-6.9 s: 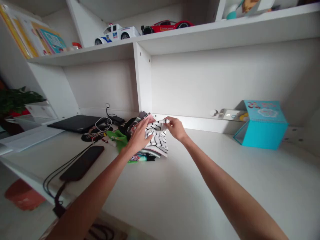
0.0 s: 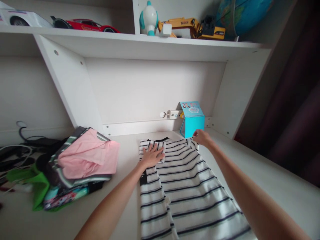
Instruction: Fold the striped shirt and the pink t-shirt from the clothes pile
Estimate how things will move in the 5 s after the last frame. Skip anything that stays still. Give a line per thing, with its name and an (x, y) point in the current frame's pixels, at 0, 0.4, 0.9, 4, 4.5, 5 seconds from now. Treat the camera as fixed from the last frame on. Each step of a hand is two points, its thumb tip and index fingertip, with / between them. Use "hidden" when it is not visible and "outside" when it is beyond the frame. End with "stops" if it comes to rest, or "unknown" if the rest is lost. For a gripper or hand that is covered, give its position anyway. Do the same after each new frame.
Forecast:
white shirt with black stripes: (184, 190) (177, 194) (174, 195) (167, 195) (171, 196) (184, 194)
left hand: (164, 154)/(164, 148) (154, 146)/(155, 143) (159, 145)/(159, 143) unknown
right hand: (189, 135)/(191, 134) (166, 156)/(165, 149) (215, 198)/(212, 200) (180, 212)/(176, 187) unknown

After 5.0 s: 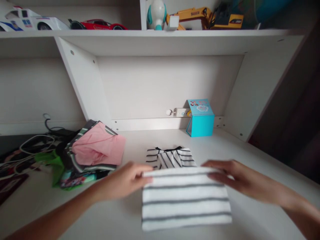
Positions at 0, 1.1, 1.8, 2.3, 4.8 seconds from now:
white shirt with black stripes: (182, 190) (175, 153) (172, 173) (181, 191) (314, 232)
left hand: (147, 184)/(147, 187) (154, 136)/(154, 134) (199, 227)/(196, 183) (153, 167)/(159, 157) (107, 141)/(108, 144)
right hand: (212, 178)/(202, 175) (192, 132)/(192, 130) (192, 165)/(188, 164) (183, 224)/(170, 218) (164, 177)/(160, 173)

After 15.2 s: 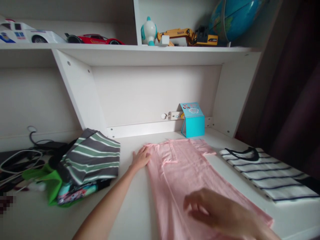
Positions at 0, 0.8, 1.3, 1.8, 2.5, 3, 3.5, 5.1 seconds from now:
pink t-shirt: (193, 183) (188, 182) (188, 182) (192, 184) (181, 189) (181, 196) (180, 188) (186, 178)
left hand: (148, 154)/(151, 147) (144, 144)/(145, 145) (160, 148)/(162, 144) (165, 157)/(164, 149) (153, 144)/(151, 138) (157, 150)/(158, 147) (173, 149)/(169, 145) (163, 162)/(160, 164)
right hand: (191, 206)/(185, 212) (170, 149)/(172, 147) (163, 154)/(162, 148) (203, 146)/(205, 146) (161, 158)/(161, 149) (219, 221)/(214, 224) (208, 220)/(202, 196) (204, 156)/(206, 160)

